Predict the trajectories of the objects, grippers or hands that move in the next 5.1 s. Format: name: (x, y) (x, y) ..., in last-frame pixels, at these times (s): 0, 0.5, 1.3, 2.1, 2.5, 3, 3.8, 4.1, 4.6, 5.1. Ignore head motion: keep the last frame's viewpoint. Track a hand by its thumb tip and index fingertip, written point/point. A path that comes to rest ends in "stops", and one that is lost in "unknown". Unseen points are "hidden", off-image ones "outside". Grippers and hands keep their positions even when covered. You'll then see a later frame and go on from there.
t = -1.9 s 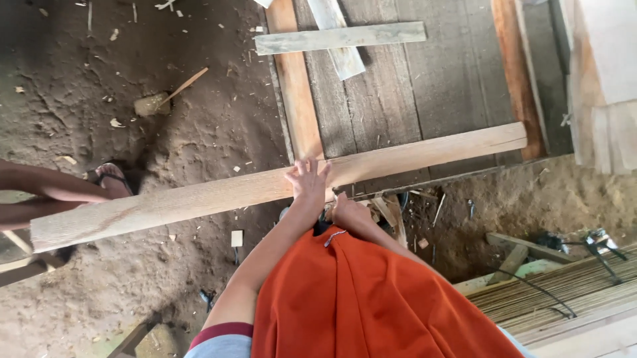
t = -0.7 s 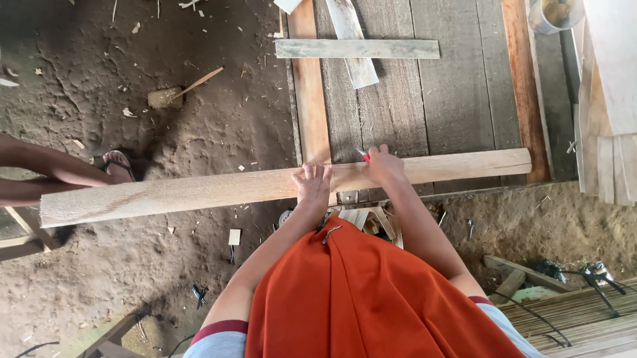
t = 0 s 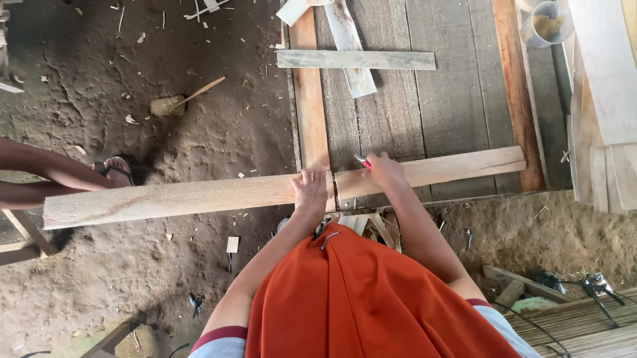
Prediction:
red utility knife: (366, 164) (351, 186) (402, 182) (405, 188) (406, 191) (408, 192) (396, 180) (396, 180) (404, 183) (412, 182)
long pale wood veneer strip: (187, 197) (189, 194) (431, 59) stops
shorter pale wood veneer strip: (430, 171) (431, 172) (433, 170) (431, 180) (433, 184) stops
left hand: (319, 194)/(324, 171) (322, 200)/(328, 173) (347, 198)/(345, 172) (345, 193)/(345, 175) (345, 195)/(345, 180) (348, 197)/(345, 182) (347, 193)/(347, 185) (352, 201)/(348, 185) (349, 195)/(350, 185) (381, 201)/(385, 192)
right hand: (364, 177)/(369, 170) (336, 184)/(332, 179) (391, 185)/(388, 166) (389, 197)/(389, 176) (389, 198)/(391, 181) (394, 202)/(389, 181) (394, 189)/(394, 184) (397, 193)/(393, 181) (405, 196)/(400, 181) (412, 197)/(410, 180)

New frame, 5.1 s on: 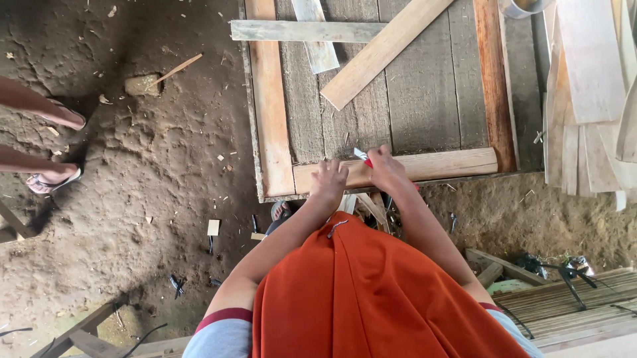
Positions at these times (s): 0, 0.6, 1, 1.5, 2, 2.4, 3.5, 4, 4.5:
red utility knife: (372, 164) (408, 169) (425, 169) (436, 172) (472, 157) (489, 164) (495, 166) (498, 164) (467, 159)
shorter pale wood veneer strip: (396, 169) (395, 171) (390, 172) (387, 173) (390, 170) (383, 172) (385, 171) (383, 172) (388, 169)
left hand: (338, 185)/(343, 174) (359, 174)/(358, 174) (374, 172)/(372, 172) (395, 175)/(406, 161) (406, 173)/(417, 154) (424, 177)/(438, 164) (430, 182)/(450, 164) (429, 189)/(447, 163) (386, 176)/(401, 157)
right hand: (372, 180)/(370, 162) (393, 176)/(397, 162) (412, 173)/(416, 160) (423, 172)/(426, 161) (463, 156)/(467, 151) (476, 165)/(488, 163) (494, 165)/(493, 168) (494, 164)/(498, 168) (461, 164)/(465, 155)

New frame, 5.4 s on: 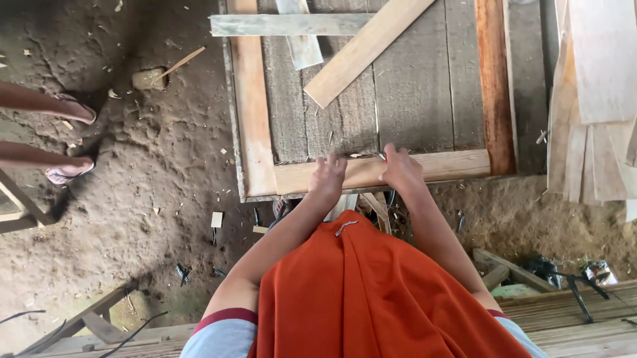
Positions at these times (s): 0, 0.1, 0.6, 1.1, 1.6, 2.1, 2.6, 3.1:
red utility knife: (384, 158) (383, 159) (356, 161) (351, 158) (353, 143) (348, 106) stops
long pale wood veneer strip: (380, 33) (380, 33) (380, 33) (380, 33) (380, 33) (417, 4) outside outside
left hand: (335, 177)/(341, 168) (327, 178)/(332, 169) (311, 179)/(317, 170) (314, 181)/(319, 170) (313, 182)/(318, 173) (306, 160)/(300, 157) (297, 120)/(304, 117) (291, 66)/(298, 61)
right hand: (386, 176)/(387, 159) (384, 177)/(386, 160) (358, 185)/(357, 164) (349, 177)/(352, 158) (352, 121)/(373, 106) (316, 80)/(348, 66) (341, 79)/(350, 78) (297, 71)/(305, 65)

